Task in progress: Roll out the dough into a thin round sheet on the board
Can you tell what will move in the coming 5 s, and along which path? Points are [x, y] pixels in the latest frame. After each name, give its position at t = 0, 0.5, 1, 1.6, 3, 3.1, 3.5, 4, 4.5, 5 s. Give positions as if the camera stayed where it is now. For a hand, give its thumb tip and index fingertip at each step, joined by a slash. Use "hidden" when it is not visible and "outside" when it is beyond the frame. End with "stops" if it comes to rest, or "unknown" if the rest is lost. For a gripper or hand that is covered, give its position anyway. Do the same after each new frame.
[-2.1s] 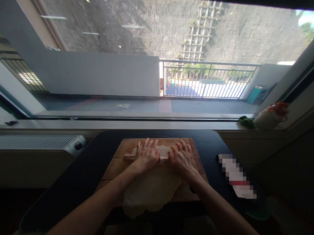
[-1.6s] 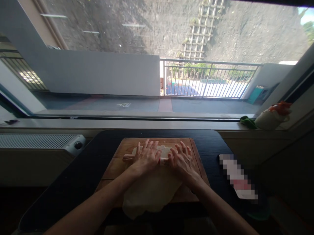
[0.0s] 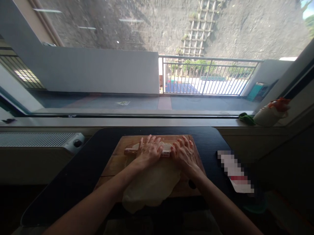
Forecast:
wooden rolling pin: [155, 153] [157, 151] [156, 149] [156, 147] [156, 150] [155, 150] [136, 155] [119, 169] stops
left hand: [162, 144]/[161, 137] [162, 144]/[160, 136] [161, 142]/[160, 134] [163, 136]/[159, 131] [152, 147]/[152, 139] [155, 152]/[157, 143] [136, 160]/[140, 152] [119, 172]/[124, 159] [121, 172]/[121, 157] [123, 175]/[122, 158]
right hand: [173, 145]/[173, 143] [174, 145]/[174, 144] [174, 144]/[173, 141] [173, 140]/[175, 138] [168, 144]/[172, 139] [172, 142]/[173, 142] [161, 142]/[162, 148] [139, 148]/[143, 145] [138, 150]/[142, 146] [137, 152]/[140, 146]

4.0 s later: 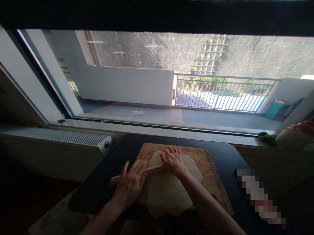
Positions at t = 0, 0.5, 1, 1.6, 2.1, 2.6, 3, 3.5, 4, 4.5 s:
left hand: [146, 175]/[149, 164] [147, 175]/[146, 162] [148, 179]/[148, 162] [149, 188]/[149, 169] [150, 180]/[149, 163] [151, 176]/[150, 160] [153, 179]/[152, 162] [154, 173]/[152, 158] [155, 170]/[153, 156] [157, 168]/[154, 155]
right hand: [162, 155]/[164, 153] [162, 157]/[164, 154] [161, 159]/[163, 154] [161, 169]/[162, 161] [160, 164]/[161, 157] [159, 159]/[160, 154] [159, 162]/[159, 155] [160, 156]/[161, 150] [159, 154]/[161, 149] [160, 151]/[161, 148]

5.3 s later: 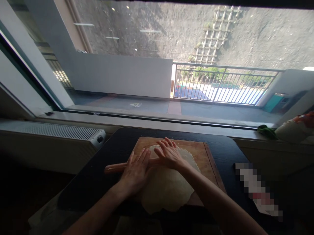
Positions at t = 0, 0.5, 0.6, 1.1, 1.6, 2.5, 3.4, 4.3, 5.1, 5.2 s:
wooden rolling pin: [140, 165] [135, 164] [128, 170] [123, 172] [123, 172] [126, 171] [128, 167] [129, 168] [143, 164] [144, 165]
left hand: [153, 169]/[152, 153] [147, 163]/[150, 157] [141, 168]/[146, 161] [142, 162]/[143, 151] [145, 162]/[145, 151] [147, 163]/[148, 152] [149, 160]/[150, 150] [149, 161]/[150, 150] [153, 165]/[152, 164] [154, 166]/[153, 164]
right hand: [156, 151]/[157, 144] [171, 138]/[168, 140] [167, 138]/[165, 140] [146, 148]/[150, 141] [147, 146]/[152, 140] [150, 152]/[154, 145] [151, 151]/[153, 143] [154, 153]/[155, 145] [170, 143]/[168, 139] [172, 142]/[170, 136]

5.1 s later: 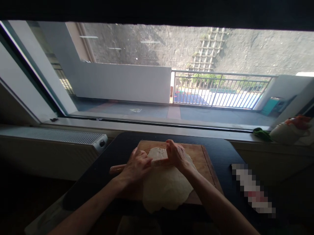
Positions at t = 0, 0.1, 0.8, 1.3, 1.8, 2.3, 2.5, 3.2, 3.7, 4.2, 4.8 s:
wooden rolling pin: [144, 165] [145, 167] [144, 168] [144, 165] [144, 164] [144, 162] [144, 166] [145, 160] [145, 159] [145, 159] [145, 162]
left hand: [153, 167]/[152, 166] [154, 167]/[153, 166] [154, 159]/[154, 149] [154, 156]/[153, 147] [154, 153]/[153, 147] [155, 150]/[154, 144] [156, 157]/[157, 149] [156, 148]/[154, 143] [157, 148]/[154, 143] [157, 149]/[155, 144] [156, 153]/[156, 146]
right hand: [169, 145]/[166, 142] [170, 144]/[169, 140] [163, 148]/[165, 141] [162, 147]/[166, 141] [163, 145]/[166, 140] [164, 142]/[166, 139] [165, 149]/[165, 145] [164, 143]/[166, 140] [164, 144]/[166, 140] [164, 145]/[165, 142] [165, 149]/[165, 147]

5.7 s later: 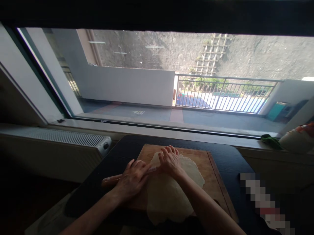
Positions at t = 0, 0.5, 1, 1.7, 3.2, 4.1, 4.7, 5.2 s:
wooden rolling pin: [139, 173] [138, 171] [138, 170] [136, 172] [141, 168] [155, 168] [155, 162] [155, 161]
left hand: [148, 174]/[153, 165] [152, 169]/[154, 158] [153, 163]/[154, 154] [155, 163]/[154, 153] [154, 169]/[157, 164] [167, 161]/[169, 152] [168, 154]/[167, 147] [169, 152]/[168, 146]
right hand: [160, 153]/[160, 149] [158, 151]/[161, 146] [158, 146]/[162, 142] [158, 143]/[160, 139] [178, 144]/[174, 140] [178, 154]/[177, 148] [177, 148]/[178, 144] [178, 146]/[178, 143]

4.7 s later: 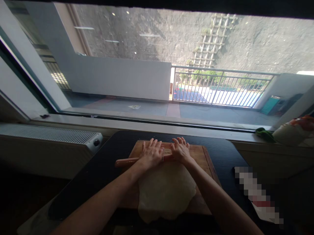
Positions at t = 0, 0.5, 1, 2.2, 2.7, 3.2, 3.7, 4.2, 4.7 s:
wooden rolling pin: [149, 159] [149, 158] [148, 155] [148, 160] [149, 161] [157, 165] [158, 160] [157, 157] [155, 152]
left hand: [162, 150]/[161, 143] [163, 148]/[162, 142] [162, 145]/[161, 139] [161, 143]/[161, 138] [164, 159]/[165, 156] unknown
right hand: [172, 145]/[173, 140] [173, 142]/[173, 139] [173, 139]/[173, 136] [171, 145]/[171, 139] [188, 138]/[188, 133] [182, 149]/[180, 144] [182, 148]/[179, 142] [182, 148]/[179, 142] [183, 146]/[181, 140]

